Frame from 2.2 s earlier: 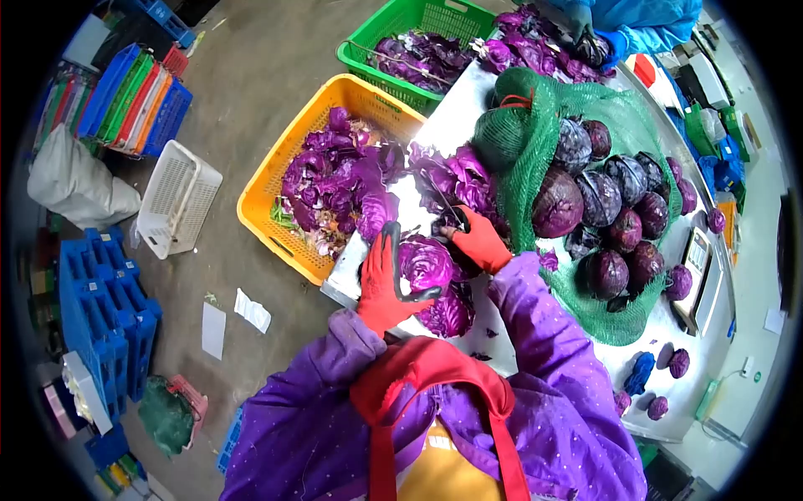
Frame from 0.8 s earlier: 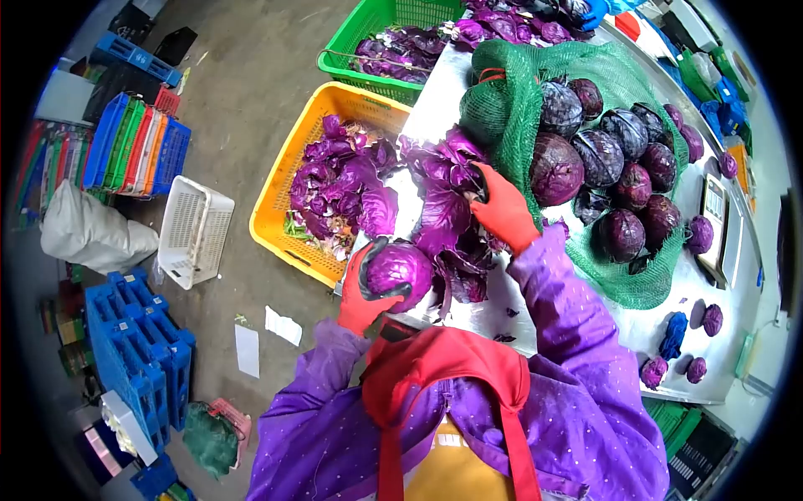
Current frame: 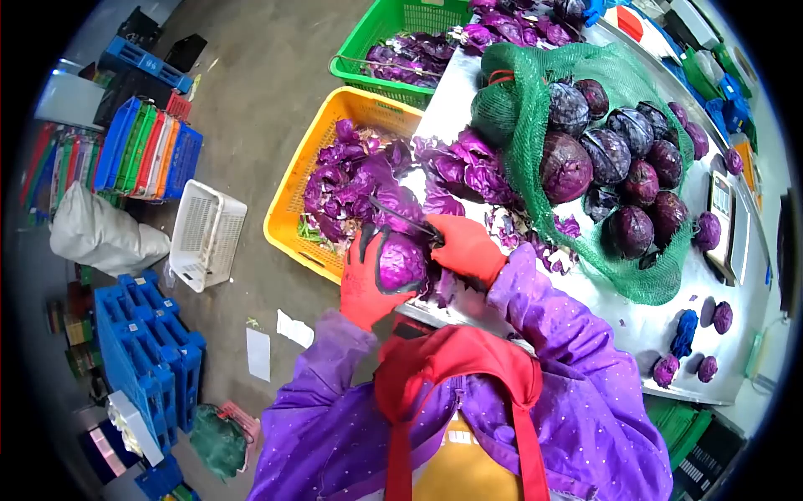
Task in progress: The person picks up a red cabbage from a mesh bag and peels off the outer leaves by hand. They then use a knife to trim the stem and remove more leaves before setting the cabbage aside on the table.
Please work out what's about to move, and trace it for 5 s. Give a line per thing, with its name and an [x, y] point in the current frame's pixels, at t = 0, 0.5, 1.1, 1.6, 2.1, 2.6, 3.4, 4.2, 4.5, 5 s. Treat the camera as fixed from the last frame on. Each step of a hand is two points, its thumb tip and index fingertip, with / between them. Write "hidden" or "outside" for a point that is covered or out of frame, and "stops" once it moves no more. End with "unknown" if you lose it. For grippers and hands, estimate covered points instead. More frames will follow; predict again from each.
bright purple cabbage: [397, 262] [395, 246] [417, 263] [412, 255] [420, 250] [404, 262] [461, 260] [451, 269] [472, 265] [480, 243]
small knife: [412, 225] hidden hidden hidden hidden [511, 199] [504, 233] [512, 256] [509, 265] [494, 262]
left hand: [409, 292]/[375, 232] [352, 235]/[378, 217] [388, 250]/[409, 234] [365, 250]/[400, 229] [378, 242]/[410, 224] [381, 252]/[413, 233] [421, 245]/[475, 252] [451, 289]/[428, 238] [469, 309]/[445, 239] [481, 284]/[456, 212]
right hand: [435, 246]/[430, 224] [443, 232]/[448, 183] [461, 249]/[458, 209] [486, 225]/[501, 190] [449, 267]/[457, 216] [500, 208]/[506, 182] [505, 238]/[486, 242] [498, 274]/[496, 258] [499, 284]/[506, 255] [500, 286]/[516, 249]

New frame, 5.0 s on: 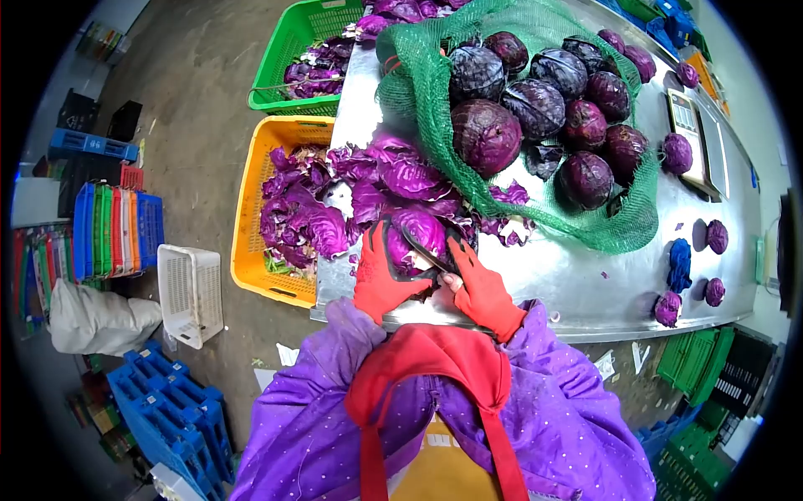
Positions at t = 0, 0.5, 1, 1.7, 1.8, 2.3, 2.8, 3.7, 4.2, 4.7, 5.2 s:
bright purple cabbage: [414, 242] [415, 227] [413, 237] [400, 254] [404, 255] [392, 258] [393, 252] [386, 274] [377, 262] [386, 255] [394, 256]
small knife: [432, 258] [431, 235] [439, 170] [400, 230] [387, 227] [379, 233] [342, 220] hidden hidden hidden [397, 245]
left hand: [427, 282]/[380, 219] [427, 264]/[380, 203] [424, 278]/[382, 216] [414, 294]/[374, 227] [414, 294]/[376, 227] [403, 294]/[374, 232] [392, 277]/[374, 226] [389, 283]/[370, 255] [348, 259]/[360, 244] [370, 251]/[386, 240] [397, 275]/[398, 252]
right hand: [445, 280]/[453, 238] [446, 256]/[449, 215] [450, 186]/[450, 180] [419, 269]/[404, 212] [413, 263]/[393, 208] [406, 259]/[379, 215] [381, 228]/[359, 206] [387, 254]/[389, 235] [396, 267]/[401, 224] [408, 262]/[407, 223] [421, 265]/[411, 222]

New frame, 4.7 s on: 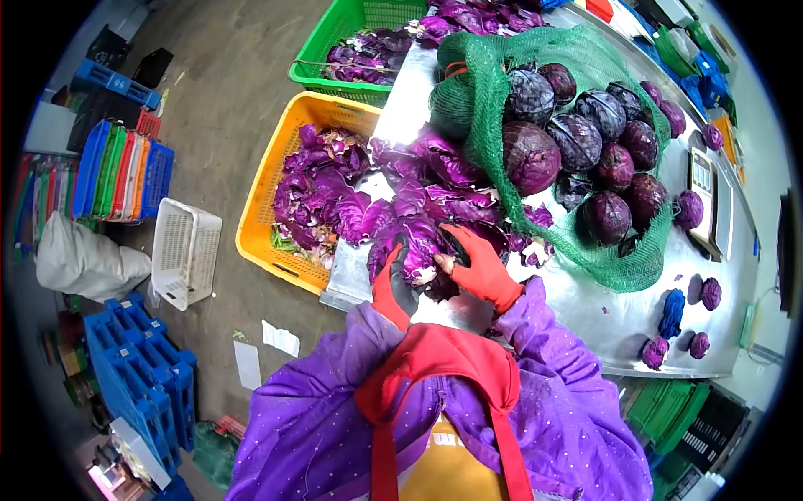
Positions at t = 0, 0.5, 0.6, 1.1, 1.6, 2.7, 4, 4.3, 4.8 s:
bright purple cabbage: [413, 252] [419, 254] [419, 253] [420, 255] [418, 254] [423, 266] [429, 264] [410, 258] [424, 250]
small knife: hidden [427, 244] [425, 245] [424, 229] [421, 213] [436, 233] [449, 210] [478, 220] [490, 234]
left hand: [396, 244]/[412, 237] [418, 273]/[422, 251] [423, 275]/[429, 251] [424, 277]/[431, 255] [422, 280]/[428, 257] [426, 290]/[404, 238] [422, 292]/[415, 231] [391, 269]/[395, 248] [398, 276]/[423, 281]
right hand: [438, 262]/[442, 224] [447, 267]/[445, 225] [447, 266]/[446, 225] [455, 247]/[454, 216] [444, 239]/[442, 218] [460, 262]/[445, 226] [456, 233]/[455, 216] [479, 245]/[476, 219] [452, 260]/[456, 231]

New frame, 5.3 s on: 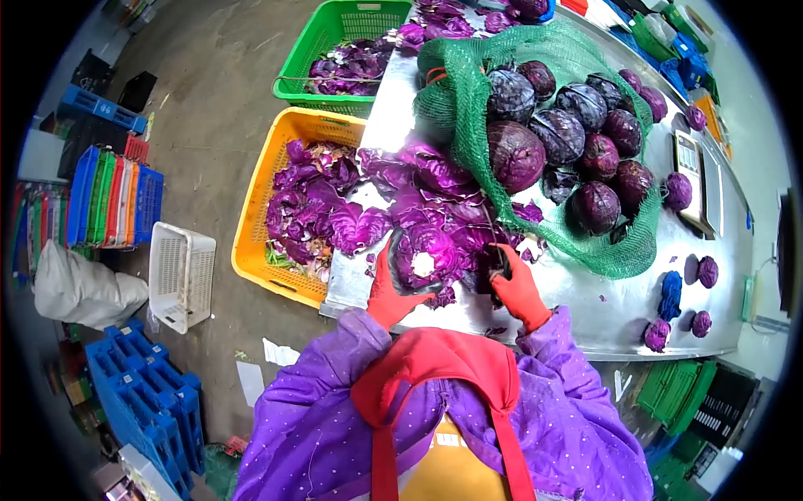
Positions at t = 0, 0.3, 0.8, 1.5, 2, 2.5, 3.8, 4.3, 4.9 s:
bright purple cabbage: [423, 257] [438, 256] [447, 251] [428, 256] [427, 255] [437, 270] [447, 262] [453, 266] [420, 289]
small knife: [494, 245] [458, 264] [460, 255] [495, 240] [469, 240] [509, 234] [448, 238] [463, 208] [519, 202]
left hand: [435, 297]/[394, 233] [447, 295]/[403, 229] [459, 283]/[417, 225] [437, 290]/[393, 238] [444, 284]/[398, 238] [444, 307]/[413, 238] [465, 299]/[430, 235] [462, 300]/[433, 234] [422, 311]/[408, 256]
right hand: [489, 271]/[488, 249] [464, 279]/[472, 249] [466, 272]/[476, 244] [495, 244]/[483, 237] [458, 245]/[463, 239] [493, 249]/[497, 246] [464, 274]/[462, 228] [478, 241]/[469, 211] [514, 227]/[519, 196]

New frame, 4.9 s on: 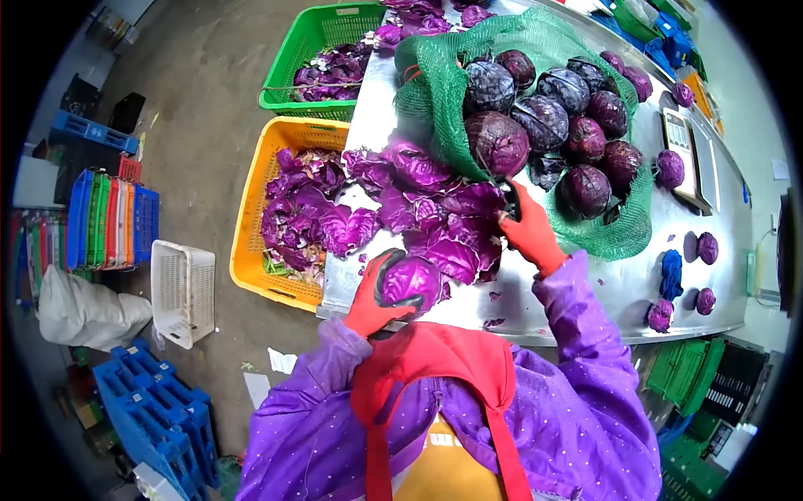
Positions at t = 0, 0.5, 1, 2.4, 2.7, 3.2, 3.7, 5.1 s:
bright purple cabbage: [410, 284] [414, 287] [392, 263] [392, 243] [518, 266] [662, 265] [707, 273] [707, 273]
small knife: [504, 190] [434, 248] [488, 225] [530, 227] [606, 316] [633, 376] [636, 372] [572, 286]
pile of loose purple cabbage leaves: [437, 207] [437, 207] [437, 207] [437, 207] [437, 207] [437, 207] [437, 207] [409, 167]
left hand: [416, 306]/[398, 253] [424, 320]/[403, 258] [381, 278]/[375, 234] [366, 242]/[406, 228] [520, 246]/[543, 259] [690, 265]/[689, 274] [650, 321]/[645, 298] [366, 155]/[353, 134]
right hand: [502, 216]/[504, 185] [429, 257]/[434, 255] [477, 241]/[481, 222] [507, 248]/[507, 229] [598, 314]/[594, 300] [639, 373]/[638, 366] [639, 368]/[635, 360] [565, 300]/[550, 291]

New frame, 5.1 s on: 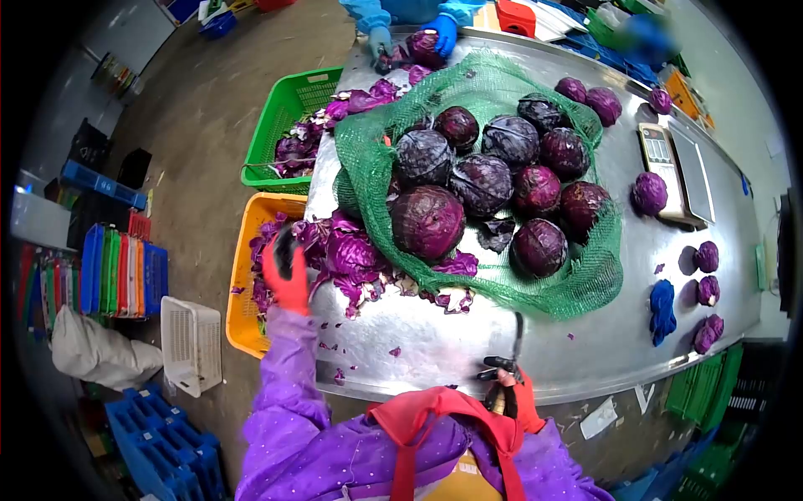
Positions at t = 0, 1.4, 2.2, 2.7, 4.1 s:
small knife: [514, 353] [437, 324] [434, 323] [413, 320] [401, 278]
large dark red cabbage: [427, 222] [395, 320] [398, 320] [375, 338] [382, 316]
left hand: [303, 250]/[290, 233] [400, 356]/[350, 315] [411, 350]/[366, 302] [374, 370]/[334, 321] [379, 325]/[346, 294]
right hand: [504, 369]/[493, 359] [434, 355]/[442, 339] [431, 348]/[439, 333] [418, 345]/[414, 326] [405, 287]/[406, 277]

